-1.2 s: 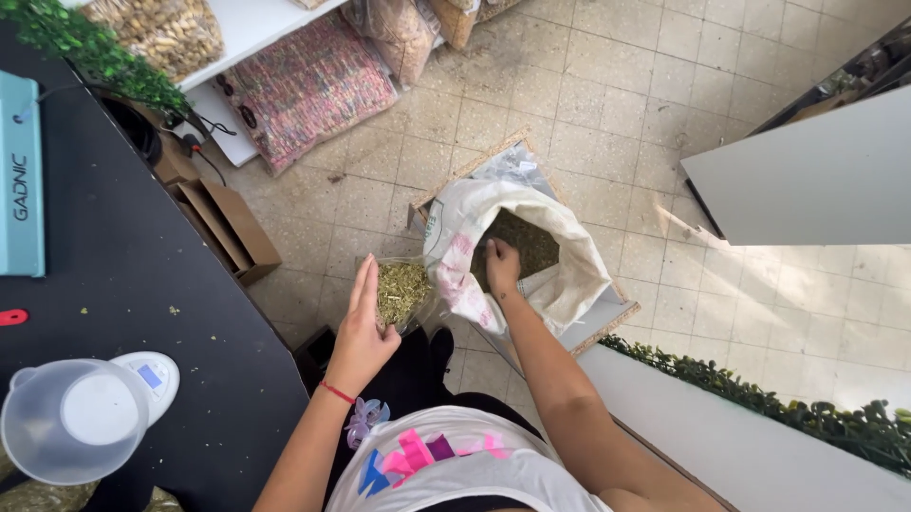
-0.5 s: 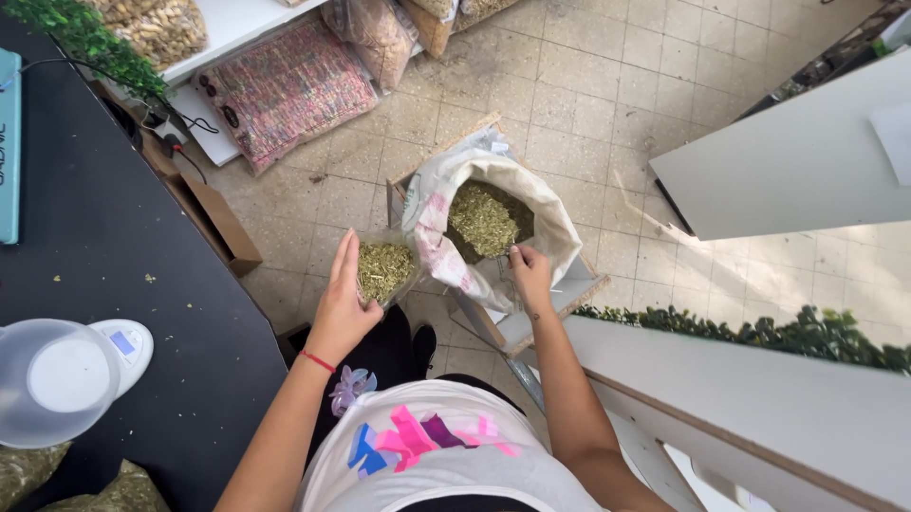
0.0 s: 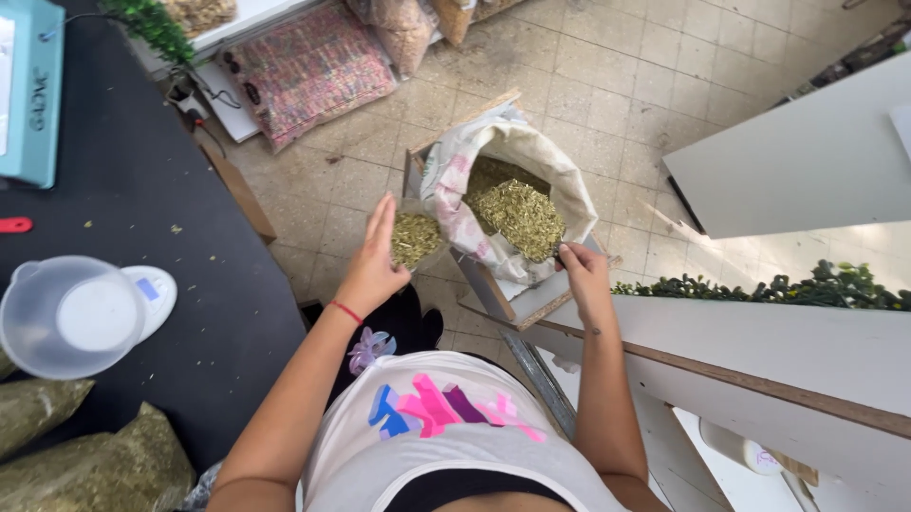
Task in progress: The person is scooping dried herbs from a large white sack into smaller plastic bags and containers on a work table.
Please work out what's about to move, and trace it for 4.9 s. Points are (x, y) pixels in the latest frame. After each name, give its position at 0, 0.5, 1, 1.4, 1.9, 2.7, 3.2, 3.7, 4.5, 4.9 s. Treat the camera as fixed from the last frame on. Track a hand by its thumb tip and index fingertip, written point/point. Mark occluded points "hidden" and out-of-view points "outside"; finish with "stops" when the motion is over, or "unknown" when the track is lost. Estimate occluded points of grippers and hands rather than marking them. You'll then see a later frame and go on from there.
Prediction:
clear plastic bag of dried herbs: (414, 239) (386, 259) (397, 257) (403, 252) (420, 253) (429, 226) (424, 219) (427, 226) (423, 246) (411, 261)
metal scoop: (520, 220) (422, 252) (410, 244) (430, 250) (473, 245) (497, 200) (477, 185) (516, 193) (509, 223) (437, 248)
left hand: (401, 274)/(395, 198) (401, 296)/(400, 218) (400, 280)/(388, 212) (403, 283)/(398, 208) (407, 285)/(401, 210) (417, 256)/(412, 186) (412, 250)/(410, 178) (418, 255)/(411, 182) (408, 282)/(408, 205) (408, 290)/(405, 214)
right hand: (560, 246)/(551, 258) (452, 242)/(457, 244) (429, 251)/(430, 249) (466, 253)/(470, 252) (514, 254)/(517, 248) (509, 213)/(505, 214) (489, 188)/(483, 200) (545, 227)/(538, 237) (552, 249)/(540, 245) (473, 247)/(477, 241)

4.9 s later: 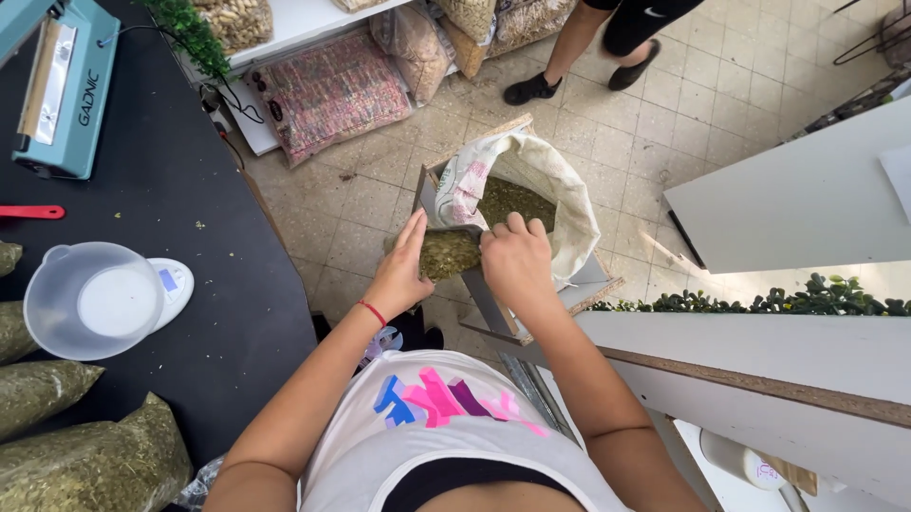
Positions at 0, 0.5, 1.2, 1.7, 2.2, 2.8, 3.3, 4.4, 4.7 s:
clear plastic bag of dried herbs: (430, 259) (437, 248) (419, 232) (351, 244) (313, 325) (265, 439) (287, 483) (243, 473) (239, 461)
metal scoop: (454, 250) (493, 227) hidden hidden hidden hidden hidden hidden hidden
left hand: (426, 287)/(427, 215) (424, 285)/(418, 212) (407, 277)/(388, 199) (352, 298)/(289, 223) (323, 386)/(229, 321) (284, 505)/(170, 461) outside outside/(158, 507) outside/(156, 489)
right hand: (489, 251)/(492, 246) (527, 244)/(530, 235) (457, 223)/(463, 216) (375, 214)/(394, 225) (337, 272)/(365, 286) (284, 378)/(317, 383) (285, 433)/(314, 426) (244, 416)/(284, 410) (232, 407)/(274, 404)

